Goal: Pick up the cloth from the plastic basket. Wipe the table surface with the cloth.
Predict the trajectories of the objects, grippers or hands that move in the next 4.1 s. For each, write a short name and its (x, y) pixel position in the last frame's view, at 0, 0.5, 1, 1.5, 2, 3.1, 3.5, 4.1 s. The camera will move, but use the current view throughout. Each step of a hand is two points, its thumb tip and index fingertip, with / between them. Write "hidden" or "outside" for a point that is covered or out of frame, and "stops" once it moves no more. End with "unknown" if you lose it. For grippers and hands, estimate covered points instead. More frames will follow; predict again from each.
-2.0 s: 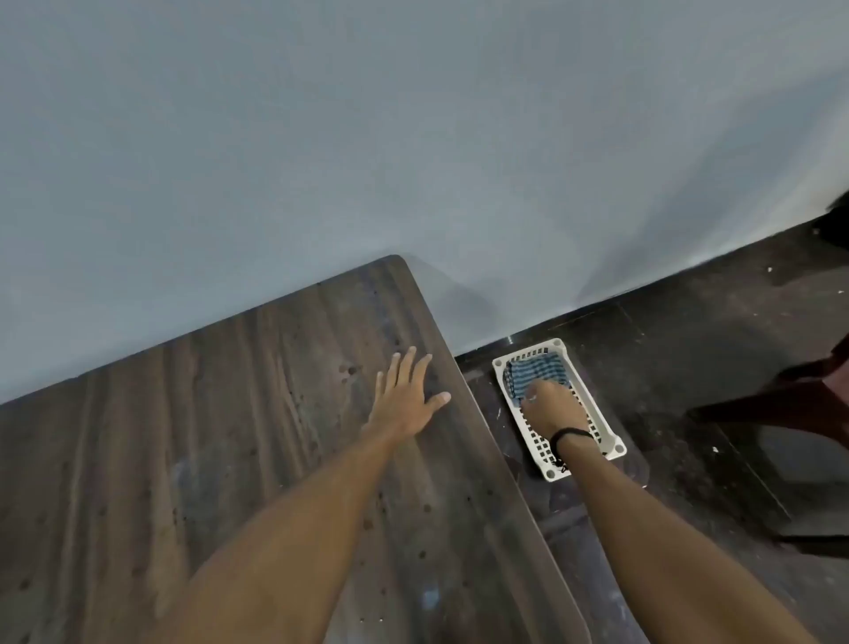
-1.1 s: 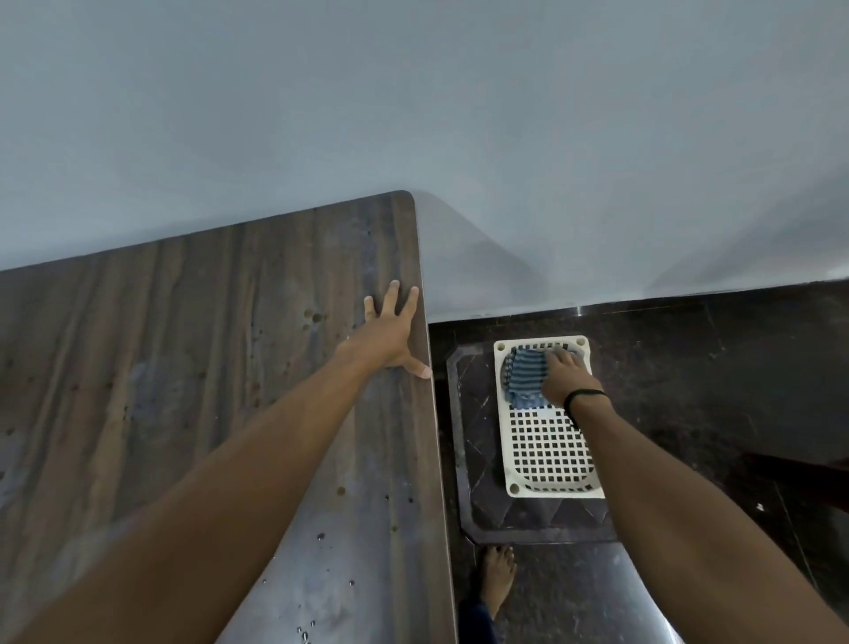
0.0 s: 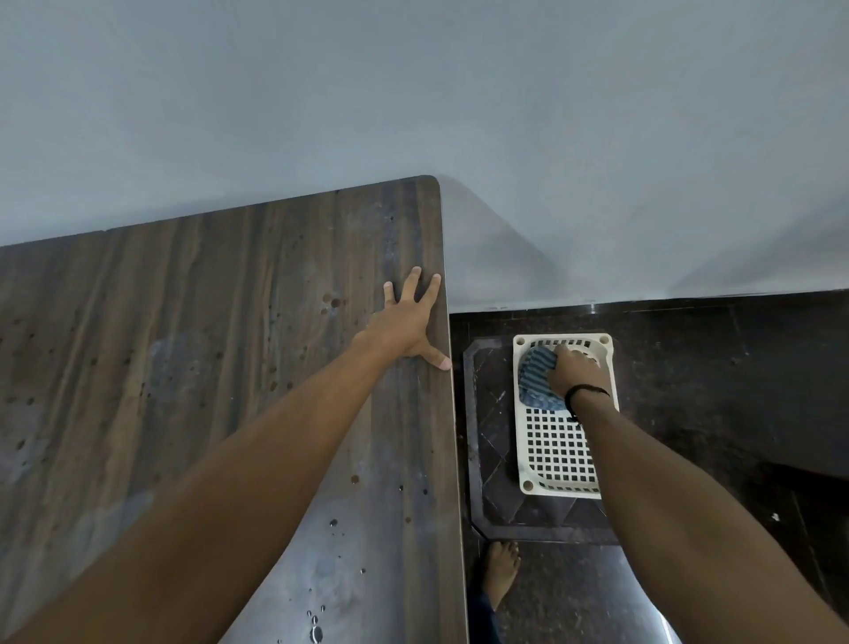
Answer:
blue striped cloth: (540, 378) (544, 379) (556, 317) (408, 307) (400, 286) (407, 229) (410, 214) (410, 186)
left hand: (446, 371)/(435, 277) (445, 371)/(435, 276) (447, 372)/(436, 278) (350, 329)/(321, 265) (324, 326)/(302, 262) (299, 338)/(299, 254) (300, 338)/(299, 251) (305, 335)/(297, 245)
right hand: (559, 364)/(559, 354) (561, 368)/(561, 360) (565, 320)/(570, 322) (423, 321)/(436, 297) (403, 303)/(414, 276) (391, 247)/(415, 219) (390, 234)/(413, 207) (397, 203)/(417, 178)

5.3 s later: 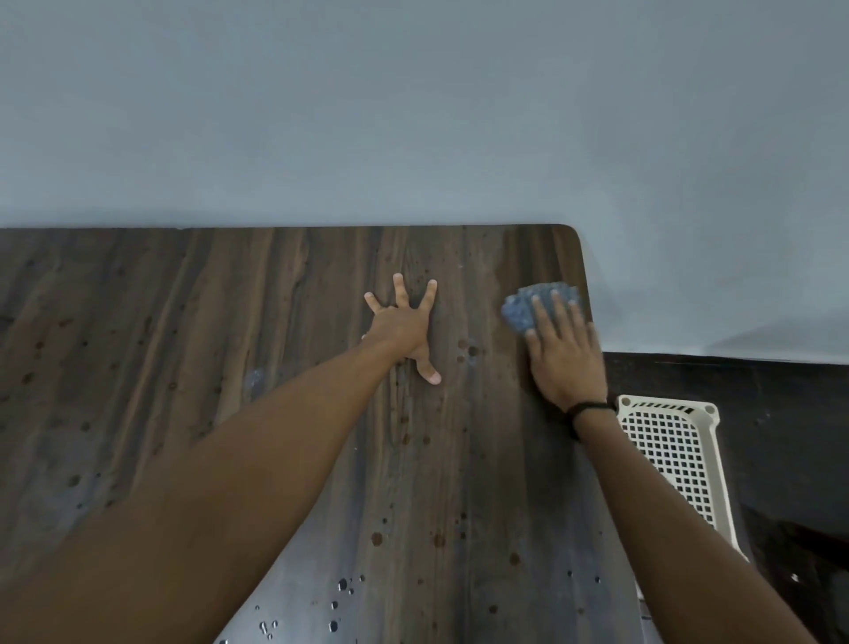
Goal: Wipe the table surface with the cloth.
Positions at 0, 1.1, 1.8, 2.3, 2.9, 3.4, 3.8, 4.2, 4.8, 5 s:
blue striped cloth: (539, 307) (526, 446) (565, 455) (514, 559) (527, 582) (572, 541) (519, 623) outside outside outside
left hand: (435, 385)/(429, 283) (448, 514)/(433, 394) (444, 580)/(425, 443) (430, 614)/(420, 467) (450, 643)/(425, 494) (452, 642)/(425, 495) outside/(418, 535) outside/(414, 556) outside/(412, 560) outside/(410, 568)
right hand: (533, 330)/(540, 296) (535, 482)/(526, 436) (572, 488)/(565, 439) (533, 600)/(507, 550) (540, 627)/(519, 572) (569, 581)/(569, 526) outside/(516, 607) outside/(538, 641) outside outside

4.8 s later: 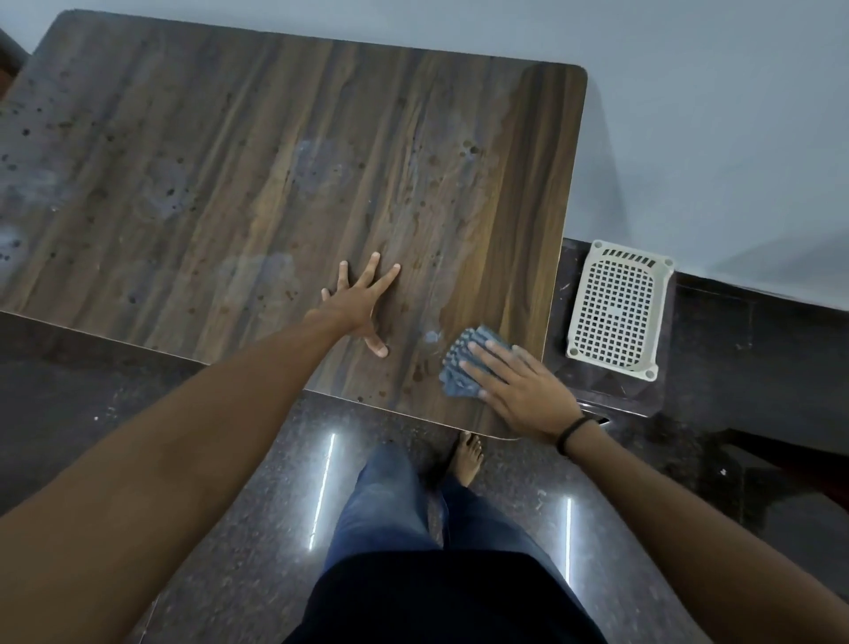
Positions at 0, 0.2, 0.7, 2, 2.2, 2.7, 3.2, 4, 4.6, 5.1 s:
blue striped cloth: (472, 361) (496, 338) (487, 350) (454, 304) (432, 324) (419, 298) (466, 246) (412, 358) (397, 395) (452, 302)
left hand: (383, 361)/(395, 268) (382, 362)/(393, 273) (387, 381)/(383, 290) (341, 372)/(351, 278) (341, 369)/(351, 278) (359, 337)/(367, 249) (360, 308)/(364, 228) (362, 313)/(365, 238) (347, 339)/(354, 257) (346, 340)/(354, 256)
right hand: (485, 386)/(470, 352) (489, 368)/(493, 331) (489, 377)/(484, 340) (450, 330)/(446, 295) (448, 340)/(427, 310) (420, 321)/(413, 293) (459, 268)/(464, 237) (429, 379)/(403, 355) (413, 422)/(385, 400) (445, 326)/(445, 294)

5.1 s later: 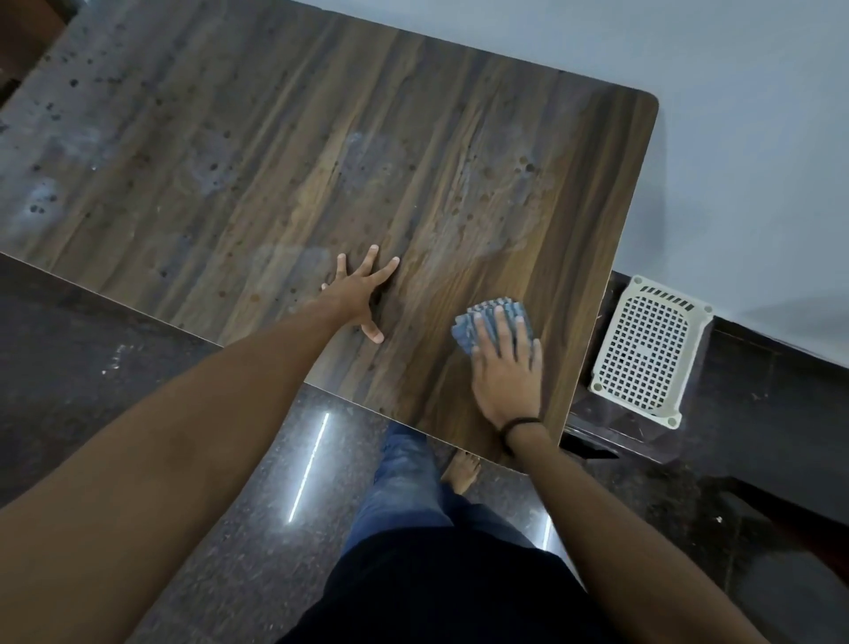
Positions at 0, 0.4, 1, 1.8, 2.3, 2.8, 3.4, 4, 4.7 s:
blue striped cloth: (490, 325) (457, 297) (498, 265) (477, 254) (548, 190) (510, 193) (521, 167) (562, 128) (563, 109)
left hand: (375, 347)/(394, 262) (375, 347)/(395, 261) (374, 346)/(394, 260) (410, 287)/(428, 208) (426, 254)/(443, 179) (427, 245)/(447, 170) (426, 245)/(447, 169) (426, 243)/(446, 168) (452, 180)/(463, 113)
right hand: (479, 350)/(483, 316) (454, 331)/(446, 296) (483, 287)/(491, 259) (484, 274)/(477, 245) (524, 204)/(541, 182) (514, 215)/(512, 188) (517, 185)/(516, 166) (543, 139)/(554, 118) (548, 123)/(558, 99)

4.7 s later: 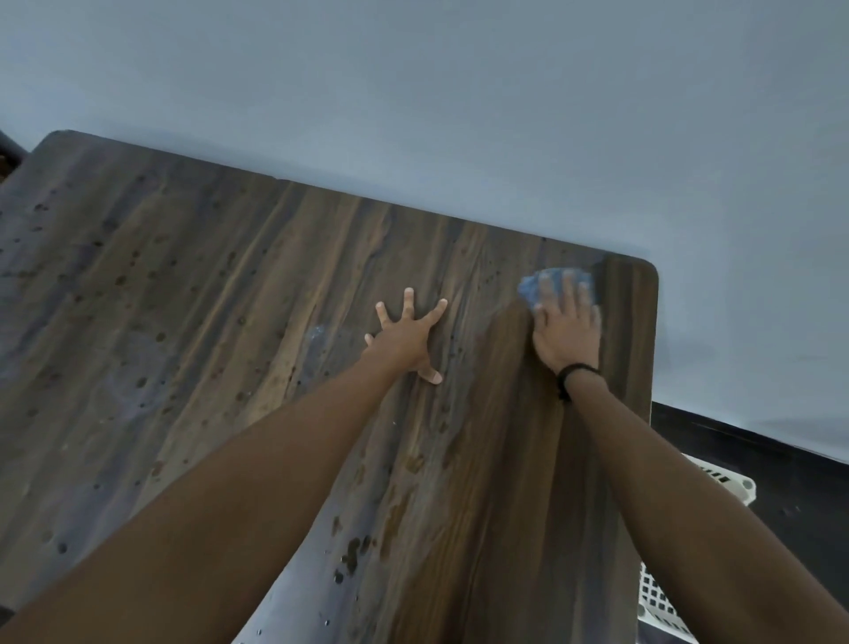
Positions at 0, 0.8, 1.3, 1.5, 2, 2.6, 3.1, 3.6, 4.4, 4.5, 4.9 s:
blue striped cloth: (556, 289) (541, 274) (545, 242) (505, 269) (498, 289) (505, 230) (462, 377) (467, 372) (419, 507) (415, 555) (383, 597)
left hand: (437, 384)/(442, 300) (436, 384)/(442, 300) (433, 383)/(439, 299) (434, 384)/(440, 300) (434, 384)/(440, 299) (397, 395)/(404, 305) (396, 397)/(404, 307) (397, 395)/(402, 305) (345, 548)/(345, 433) (337, 575)/(340, 456) (312, 608)/(323, 480)
right hand: (541, 306)/(548, 276) (539, 291)/(538, 262) (535, 256)/(541, 230) (502, 287)/(501, 257) (494, 312)/(491, 281) (496, 246)/(500, 221) (472, 402)/(456, 368) (471, 395)/(460, 362) (429, 542)/(405, 501) (431, 590)/(401, 553) (399, 632)/(369, 591)

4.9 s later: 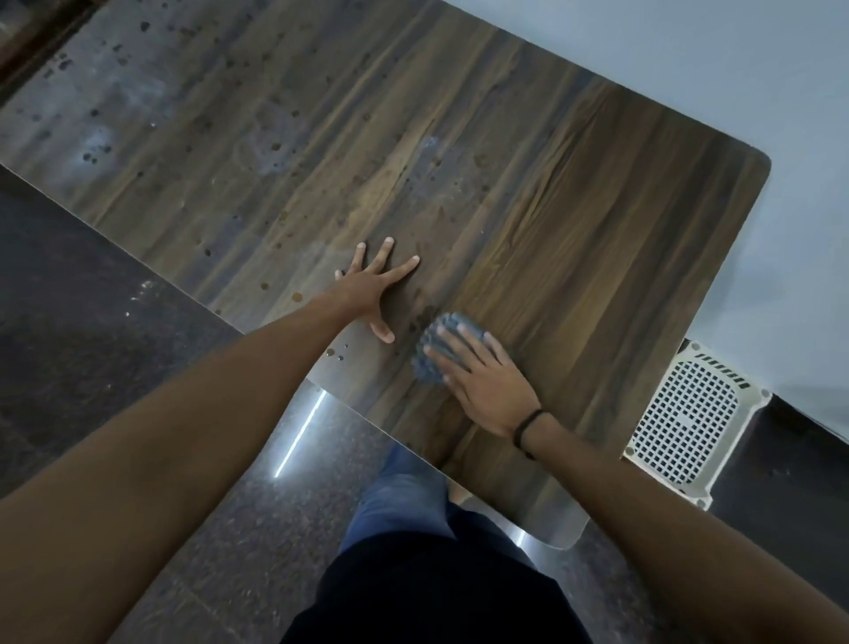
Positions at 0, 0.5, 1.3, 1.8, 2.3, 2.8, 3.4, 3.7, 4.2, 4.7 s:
blue striped cloth: (446, 347) (450, 361) (450, 362) (442, 312) (411, 307) (377, 355) (417, 304) (403, 311) (492, 237) (504, 204)
left hand: (387, 344)/(413, 259) (384, 345)/(412, 260) (338, 349)/(364, 268) (335, 343)/(363, 268) (329, 327)/(361, 241) (330, 314)/(359, 238) (335, 284)/(363, 208) (347, 279)/(378, 202) stops
right hand: (452, 372)/(435, 341) (454, 387)/(439, 354) (451, 388)/(438, 354) (433, 337)/(431, 302) (404, 335)/(399, 300) (382, 381)/(363, 350) (416, 327)/(409, 293) (406, 333)/(393, 302) (482, 259)/(487, 227) (488, 225)/(496, 198)

